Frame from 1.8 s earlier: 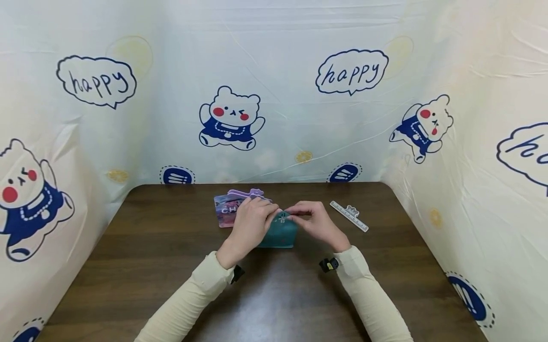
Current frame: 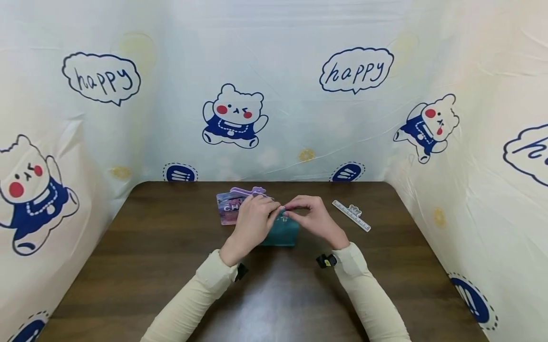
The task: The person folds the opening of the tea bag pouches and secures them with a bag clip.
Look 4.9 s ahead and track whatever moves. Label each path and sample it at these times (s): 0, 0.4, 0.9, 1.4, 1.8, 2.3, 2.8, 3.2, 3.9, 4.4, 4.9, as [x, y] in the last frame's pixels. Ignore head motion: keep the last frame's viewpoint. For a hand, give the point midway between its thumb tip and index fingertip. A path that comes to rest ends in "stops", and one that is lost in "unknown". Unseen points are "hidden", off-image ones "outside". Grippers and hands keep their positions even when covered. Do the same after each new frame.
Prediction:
right hand: [277, 212] [275, 212] [274, 211] [276, 213] [279, 213] [283, 213] [285, 213] [286, 213] [312, 199] [337, 201] [341, 210]

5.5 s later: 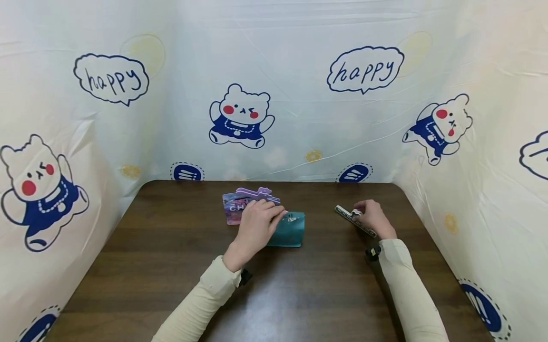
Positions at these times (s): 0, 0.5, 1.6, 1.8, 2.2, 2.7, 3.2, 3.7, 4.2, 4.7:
white bag clip: [355, 219] [342, 220] [316, 216] [313, 217] [310, 214] [309, 213] [311, 213] [306, 214] [301, 213] [294, 212]
right hand: [347, 212] [334, 214] [313, 216] [309, 216] [309, 216] [308, 215] [310, 214] [306, 213] [302, 212] [296, 211]

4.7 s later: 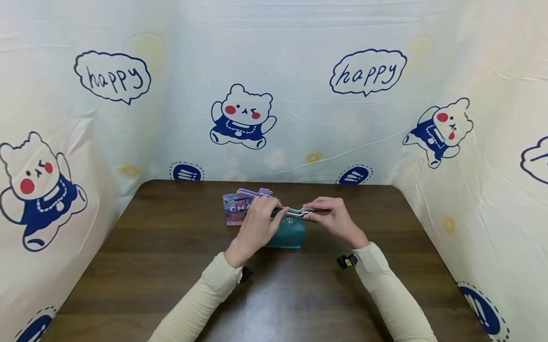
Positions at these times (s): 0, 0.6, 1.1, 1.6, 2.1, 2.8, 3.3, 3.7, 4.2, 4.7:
teal tea pouch: [283, 230] [282, 230] [283, 229] [282, 229] [283, 230] [285, 229] [285, 231] [292, 231] [302, 219] [308, 207]
white bag clip: [297, 214] [296, 213] [296, 211] [294, 211] [293, 209] [289, 207] [289, 211] [301, 206] [309, 190] [314, 182]
left hand: [278, 212] [273, 206] [268, 207] [266, 208] [267, 207] [269, 208] [274, 212] [288, 207] [296, 190] [301, 182]
right hand: [298, 213] [294, 211] [295, 209] [292, 208] [291, 206] [289, 206] [281, 215] [293, 210] [301, 194] [307, 185]

